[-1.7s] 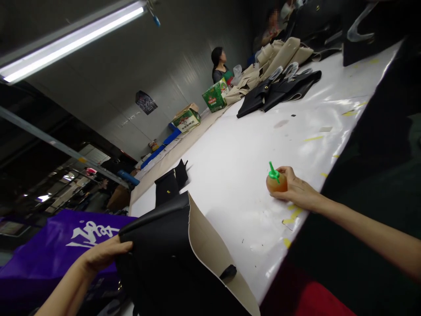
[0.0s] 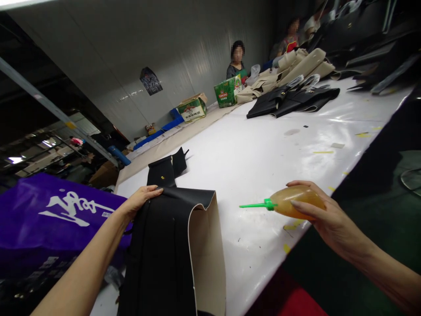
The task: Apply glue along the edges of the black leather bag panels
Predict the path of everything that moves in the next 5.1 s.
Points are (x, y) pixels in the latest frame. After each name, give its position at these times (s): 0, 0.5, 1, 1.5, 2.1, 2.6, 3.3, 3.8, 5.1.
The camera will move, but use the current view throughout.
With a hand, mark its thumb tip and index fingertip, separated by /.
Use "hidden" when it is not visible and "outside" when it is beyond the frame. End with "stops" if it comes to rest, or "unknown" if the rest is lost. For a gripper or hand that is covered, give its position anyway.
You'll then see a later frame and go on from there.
black leather bag body with beige lining: (172, 255) (172, 252) (172, 260) (171, 261) (172, 262) (173, 261) (172, 262) (173, 263) (175, 269)
amber glue bottle with green nozzle: (295, 202) (281, 194) (241, 207) (232, 208) (231, 217) (230, 218) (234, 212) (232, 223) (238, 256)
right hand: (294, 198)/(291, 184) (281, 191)/(284, 180) (243, 207)/(248, 192) (233, 208)/(239, 195) (235, 218)/(237, 202) (234, 217)/(236, 204) (238, 212)/(241, 198) (237, 223)/(239, 208) (248, 256)/(247, 233)

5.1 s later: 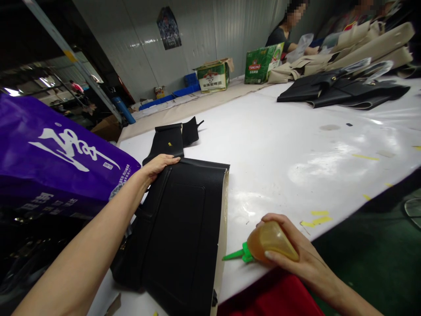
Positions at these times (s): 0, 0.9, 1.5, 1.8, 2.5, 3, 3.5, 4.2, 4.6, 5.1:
black leather bag body with beige lining: (178, 234) (177, 235) (175, 230) (174, 231) (176, 229) (174, 227) (164, 183) (164, 233) (167, 236) (169, 234)
amber glue bottle with green nozzle: (270, 244) (271, 256) (270, 259) (264, 234) (262, 213) (308, 225) (380, 239) (284, 215) (265, 210) (266, 209)
left hand: (183, 161)/(180, 164) (180, 160)/(178, 162) (178, 158)/(175, 160) (180, 159)/(175, 160) (179, 158)/(176, 160) (169, 149)/(168, 148) (93, 140)/(89, 134) (89, 195)/(95, 168) (97, 195)/(102, 177) (102, 197)/(109, 179)
right hand: (266, 243)/(266, 219) (264, 259)/(265, 232) (264, 264)/(267, 237) (258, 238)/(261, 216) (256, 216)/(260, 198) (311, 212)/(295, 206) (399, 230)/(361, 208) (282, 215)/(285, 198) (259, 208)/(266, 194) (260, 208)/(266, 194)

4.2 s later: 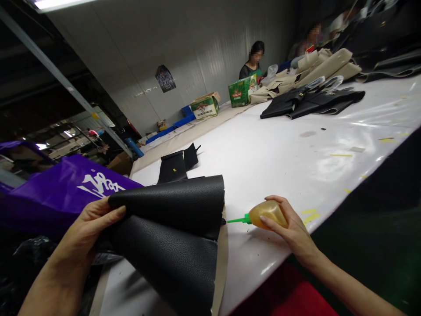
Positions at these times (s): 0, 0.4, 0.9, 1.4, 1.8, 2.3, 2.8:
amber glue bottle with green nozzle: (266, 215) (255, 214) (256, 214) (257, 218) (254, 209) (255, 212) (256, 215)
left hand: (130, 211)/(130, 196) (134, 211)/(134, 201) stops
right hand: (263, 214)/(267, 201) (249, 213)/(255, 201) (250, 213)/(255, 200) (251, 217)/(255, 204) (249, 210)/(254, 198) (250, 211)/(256, 199) (252, 215)/(257, 202)

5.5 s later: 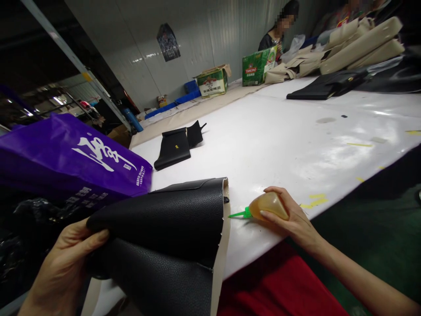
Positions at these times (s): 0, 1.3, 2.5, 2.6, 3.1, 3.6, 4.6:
black leather bag body with beige lining: hidden (165, 249) (159, 260) (158, 260) (157, 264) (155, 266) (155, 269)
amber glue bottle with green nozzle: (267, 208) (266, 208) (272, 234) (271, 241) (270, 271) (276, 281) (277, 276)
right hand: (262, 211)/(266, 195) (262, 209)/(264, 193) (266, 241)/(272, 219) (265, 245)/(269, 222) (266, 270)/(265, 241) (272, 289)/(270, 254) (271, 276)/(272, 246)

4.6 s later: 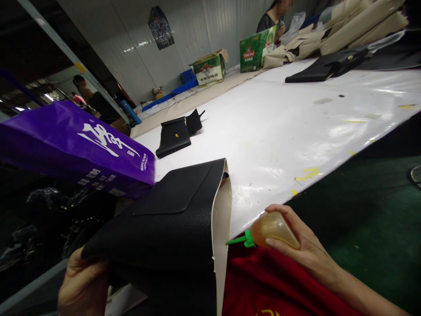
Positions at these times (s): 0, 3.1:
black leather bag body with beige lining: (166, 235) (210, 214)
amber glue bottle with green nozzle: (272, 231) (401, 183)
left hand: (105, 253)/(93, 247) (194, 191)/(191, 190)
right hand: (267, 230)/(269, 210) outside/(381, 157)

